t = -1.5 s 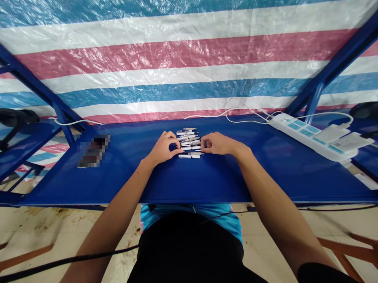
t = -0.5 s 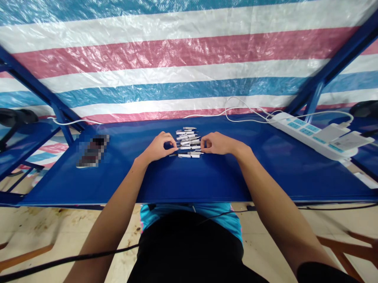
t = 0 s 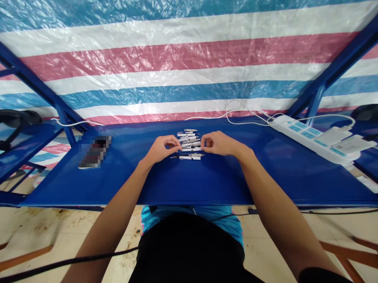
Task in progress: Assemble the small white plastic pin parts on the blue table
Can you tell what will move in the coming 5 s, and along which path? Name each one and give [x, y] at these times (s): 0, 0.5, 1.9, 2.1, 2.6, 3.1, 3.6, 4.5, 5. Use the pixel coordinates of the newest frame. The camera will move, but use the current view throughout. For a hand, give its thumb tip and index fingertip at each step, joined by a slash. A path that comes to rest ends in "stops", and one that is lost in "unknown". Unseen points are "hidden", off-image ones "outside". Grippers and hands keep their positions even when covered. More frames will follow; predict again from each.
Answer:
white plastic tube: [184, 149] [184, 144] [179, 136] [179, 136] [178, 136] [181, 140] stops
left hand: [183, 147]/[179, 149] [180, 142]/[183, 143] [175, 138]/[178, 138] [175, 140]/[178, 139] [176, 136]/[176, 137] [181, 139]/[178, 141] [181, 141]/[181, 142] stops
right hand: [203, 149]/[202, 151] [194, 144]/[195, 146] [176, 157]/[171, 159] [176, 157]/[172, 159] [181, 148]/[175, 150] [187, 139]/[184, 142] [186, 140]/[184, 143] [183, 143]/[181, 143] [185, 139]/[182, 141]

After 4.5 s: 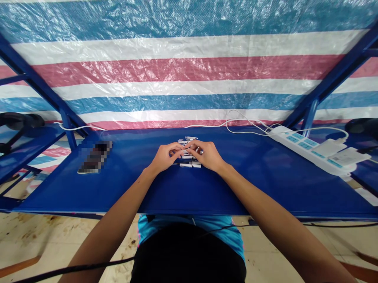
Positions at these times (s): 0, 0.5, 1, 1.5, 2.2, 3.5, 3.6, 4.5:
right hand: [185, 150]/[183, 150] [187, 147]/[184, 148] [189, 146]/[185, 144] [191, 146]/[186, 139] [188, 151]/[185, 151] [187, 152]/[186, 152] [187, 152]/[186, 152] [186, 151]/[194, 159]

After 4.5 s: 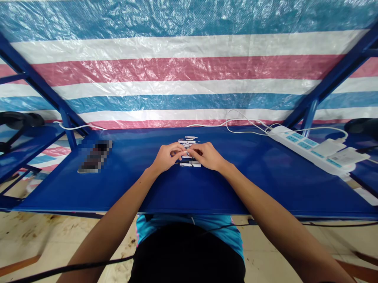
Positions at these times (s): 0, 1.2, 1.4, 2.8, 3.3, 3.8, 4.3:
white plastic tube: [186, 165] [186, 165] [186, 165] [188, 166] [182, 145] [183, 144] [183, 148]
left hand: [188, 151]/[185, 154] [186, 150]/[185, 150] [185, 150]/[184, 153] [196, 168]/[196, 168] [182, 145]/[183, 146] [181, 145]/[182, 145] [184, 147]/[184, 148]
right hand: [186, 150]/[194, 159] [186, 151]/[187, 155] [190, 145]/[191, 150] [192, 145]/[191, 149] [193, 141]/[193, 146] [191, 145]/[190, 148] [187, 149]/[187, 153]

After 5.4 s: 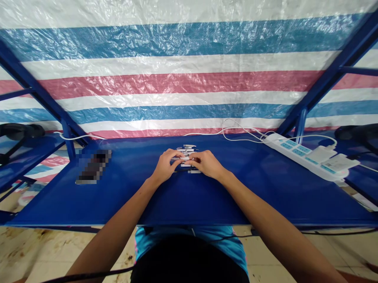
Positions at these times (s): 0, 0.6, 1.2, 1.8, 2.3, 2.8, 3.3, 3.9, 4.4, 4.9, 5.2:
white plastic tube: [184, 159] [182, 155] [180, 153] [180, 153] [181, 153] [181, 152] [181, 153] [175, 150] [178, 152] [179, 155] [180, 157]
left hand: [183, 158]/[185, 159] [181, 155]/[183, 157] [180, 154]/[180, 155] [180, 154]/[180, 155] [181, 155]/[181, 155] [180, 155]/[180, 155] [180, 154]/[181, 155] [175, 151]/[175, 151] [176, 153]/[177, 153] [178, 156]/[180, 156] [180, 156]/[182, 157]
right hand: [182, 162]/[188, 166] [191, 153]/[193, 161] [189, 158]/[193, 165] [190, 162]/[194, 168] [191, 165]/[189, 169] [183, 170]/[180, 171] [178, 170]/[175, 169] [191, 152]/[187, 155] [191, 152]/[188, 154] [190, 156]/[186, 158] [191, 157]/[183, 159]

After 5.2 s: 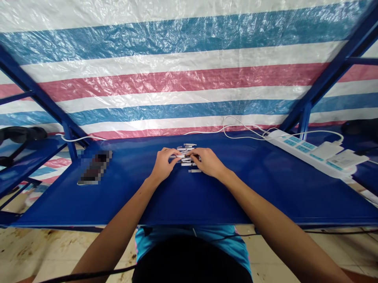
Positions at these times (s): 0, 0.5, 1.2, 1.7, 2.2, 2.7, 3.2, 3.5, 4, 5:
right hand: [191, 157]/[184, 158] [189, 159]/[189, 161] [192, 153]/[191, 155] [192, 154]/[191, 158] [190, 152]/[193, 161] [195, 161]/[196, 169] [193, 165]/[193, 173] [194, 165]/[193, 171] [197, 166]/[194, 170] [206, 170]/[204, 172]

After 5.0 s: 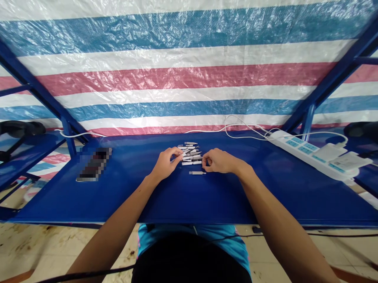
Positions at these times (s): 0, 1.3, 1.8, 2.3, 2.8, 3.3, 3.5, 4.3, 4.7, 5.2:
right hand: [207, 169]/[205, 171] [194, 173]/[198, 171] [194, 162]/[196, 161] [196, 145]/[197, 146] [196, 144]/[200, 144] [197, 143]/[200, 145] [195, 146]/[198, 147] [193, 202]/[191, 209] [196, 194]/[194, 199] [208, 186]/[207, 191]

